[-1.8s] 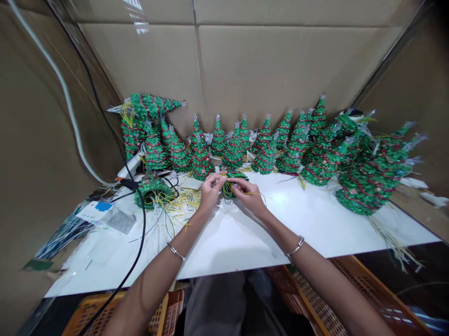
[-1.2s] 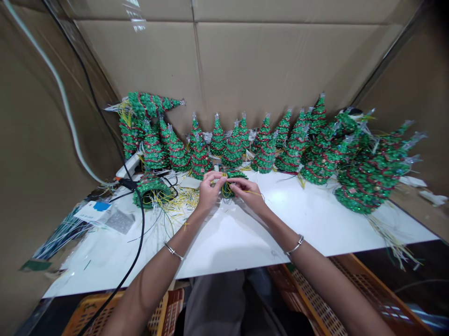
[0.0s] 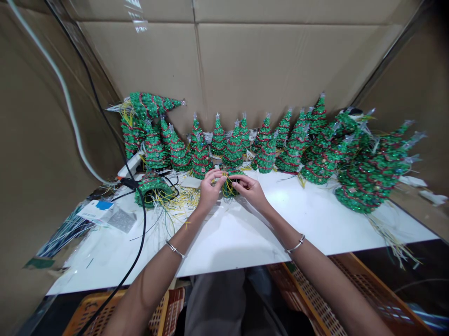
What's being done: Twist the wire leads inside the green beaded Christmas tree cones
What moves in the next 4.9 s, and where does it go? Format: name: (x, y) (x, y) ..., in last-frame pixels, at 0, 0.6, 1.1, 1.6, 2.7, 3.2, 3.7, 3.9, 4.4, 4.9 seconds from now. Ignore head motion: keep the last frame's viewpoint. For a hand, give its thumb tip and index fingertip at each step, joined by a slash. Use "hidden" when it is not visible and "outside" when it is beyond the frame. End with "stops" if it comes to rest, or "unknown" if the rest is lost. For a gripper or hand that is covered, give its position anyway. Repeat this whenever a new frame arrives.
left hand: (227, 176)/(227, 178) (224, 176)/(226, 178) (226, 177)/(226, 178) (224, 175)/(223, 176) (229, 178)/(228, 181) (230, 180)/(229, 182) (232, 184)/(229, 187) (231, 181)/(229, 184) (229, 178)/(227, 185) (222, 185)/(226, 187)
right hand: (233, 184)/(229, 180) (234, 187)/(227, 180) (234, 187)/(226, 180) (237, 184)/(233, 179) (233, 184)/(231, 183) (230, 185)/(229, 184) (228, 187)/(225, 193) (228, 187)/(227, 197) (229, 186)/(228, 194) (230, 189)/(230, 197)

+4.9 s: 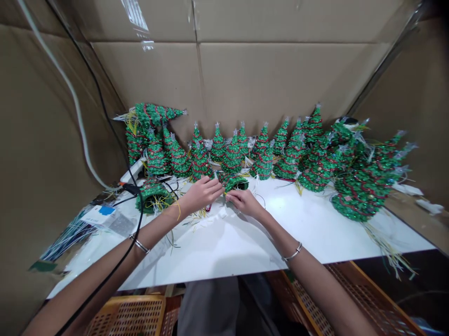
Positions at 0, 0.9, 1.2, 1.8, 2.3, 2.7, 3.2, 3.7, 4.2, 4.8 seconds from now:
red utility knife: (208, 206) (211, 206) (212, 206) (211, 203) (210, 201) (212, 196) (212, 197) (212, 198) (210, 196) (212, 200)
left hand: (219, 192)/(224, 193) (217, 201)/(219, 203) (222, 199)/(220, 207) (219, 200)/(218, 203) (222, 202)/(223, 204) (221, 198)/(220, 206) (216, 198)/(221, 197) (221, 198)/(223, 208) (216, 194)/(220, 203) (228, 187)/(224, 193)
right hand: (227, 196)/(228, 204) (232, 201)/(228, 201) (233, 201)/(228, 202) (232, 201)/(228, 201) (231, 202)/(227, 201) (230, 201)/(226, 202) (230, 201)/(226, 201) (231, 202)/(227, 203) (243, 182)/(238, 188) (244, 180)/(243, 186)

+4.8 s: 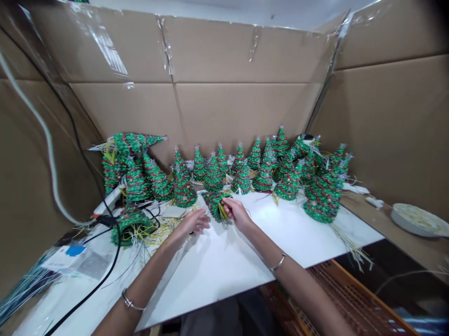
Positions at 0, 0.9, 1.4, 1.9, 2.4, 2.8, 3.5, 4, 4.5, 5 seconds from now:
green beaded Christmas tree cone: (218, 203) (249, 192) (263, 189) stops
green beaded Christmas tree cone: (325, 200) (325, 200) (336, 189) (324, 165) (219, 202) (203, 204) (206, 199) stops
left hand: (209, 207)/(207, 213) (260, 208)/(242, 191) (268, 203)/(255, 188) (290, 208)/(266, 172) (241, 231)/(244, 234) (210, 214)/(217, 223) (212, 210)/(212, 221) (204, 213)/(207, 205) (202, 214)/(203, 210) (204, 213)/(206, 205)
right hand: (223, 199)/(223, 204) (353, 171)/(354, 170) (366, 163)/(361, 165) (357, 103)/(355, 108) (213, 160)/(217, 164) (201, 180)/(202, 180) (209, 198)/(209, 201) (211, 208)/(210, 206) (207, 209)/(205, 207) (210, 208)/(209, 210)

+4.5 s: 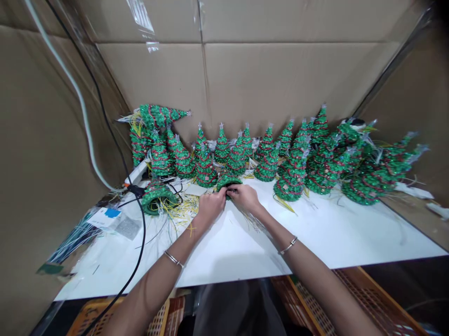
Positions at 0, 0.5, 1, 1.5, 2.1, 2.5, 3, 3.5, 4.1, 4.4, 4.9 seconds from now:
right hand: (228, 191)/(226, 189) (232, 191)/(230, 192) (232, 192)/(229, 192) (233, 193)/(233, 193) (233, 196)/(233, 196) (235, 194)/(236, 193) (236, 194)/(236, 194) (237, 193)/(236, 191) (236, 193)/(238, 195) (238, 195)/(237, 193) (242, 194)/(242, 191)

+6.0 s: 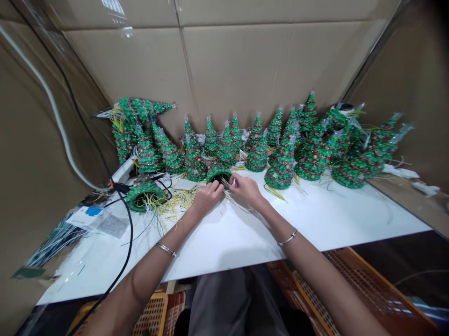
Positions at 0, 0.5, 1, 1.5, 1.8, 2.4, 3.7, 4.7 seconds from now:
left hand: (219, 190)/(220, 190) (220, 190)/(221, 189) (221, 188)/(221, 184) (216, 187)/(218, 188) (219, 186)/(220, 179) (219, 189)/(219, 188) (212, 191)/(216, 190) (216, 188)/(217, 185)
right hand: (230, 185)/(231, 184) (226, 190)/(229, 193) (226, 188)/(227, 192) (225, 188)/(227, 194) (228, 186)/(232, 191) (224, 187)/(228, 194) (220, 189)/(226, 194) (223, 189)/(221, 194)

